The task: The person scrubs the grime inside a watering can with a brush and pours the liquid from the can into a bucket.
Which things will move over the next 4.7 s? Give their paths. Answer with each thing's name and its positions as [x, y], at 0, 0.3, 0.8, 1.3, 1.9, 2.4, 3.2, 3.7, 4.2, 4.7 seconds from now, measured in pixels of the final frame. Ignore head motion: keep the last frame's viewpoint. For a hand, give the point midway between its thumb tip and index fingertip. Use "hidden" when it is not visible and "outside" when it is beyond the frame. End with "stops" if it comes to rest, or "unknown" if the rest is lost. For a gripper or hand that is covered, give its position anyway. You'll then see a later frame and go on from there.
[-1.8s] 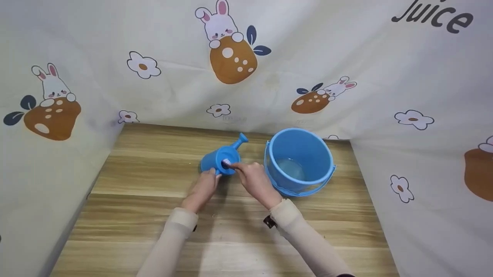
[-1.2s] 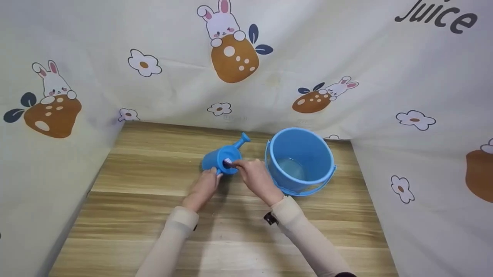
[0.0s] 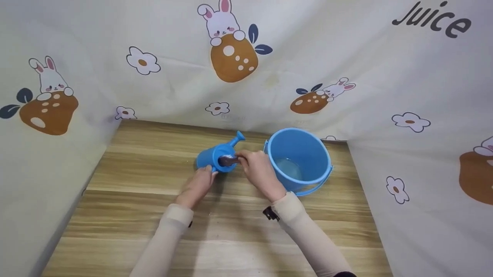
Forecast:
brown scrub brush: [231, 161] [231, 160] [231, 161] [231, 160] [243, 147] [248, 150] [252, 154] [253, 156] stops
right hand: [233, 158] [234, 159] [232, 160] [231, 159] [249, 146] [253, 148] [258, 151] [259, 153] [258, 156] [255, 159]

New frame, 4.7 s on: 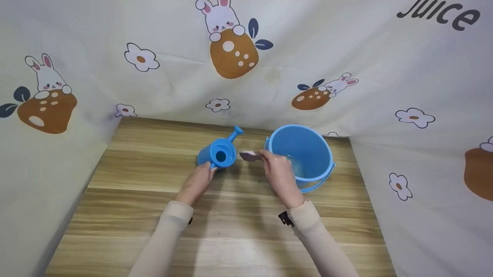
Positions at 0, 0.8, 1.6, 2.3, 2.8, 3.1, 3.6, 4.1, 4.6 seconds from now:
brown scrub brush: [253, 157] [251, 162] [247, 165] [244, 170] [243, 171] [242, 171] stops
right hand: [256, 156] [254, 161] [249, 168] [243, 179] [241, 185] [241, 188] [240, 189] [238, 192] [238, 187]

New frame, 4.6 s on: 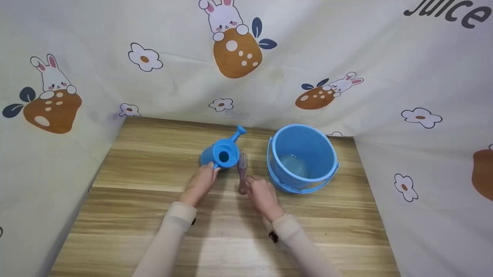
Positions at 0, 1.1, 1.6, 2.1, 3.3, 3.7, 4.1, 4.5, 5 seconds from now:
right hand: [241, 187] [246, 172] [260, 160] [278, 156] [319, 160] stops

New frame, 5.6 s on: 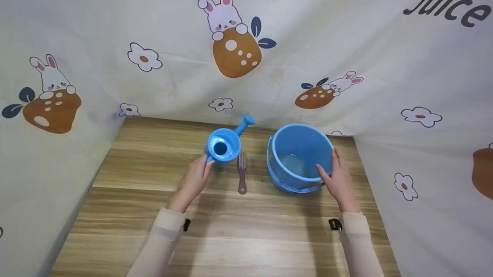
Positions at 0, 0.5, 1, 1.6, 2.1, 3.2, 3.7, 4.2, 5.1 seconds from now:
blue watering can: [223, 146] [228, 144] [233, 147] [246, 139] [263, 132] [273, 130] [272, 133] stops
left hand: [210, 164] [211, 161] [219, 162] [229, 151] [248, 138] [271, 116] [275, 118] stops

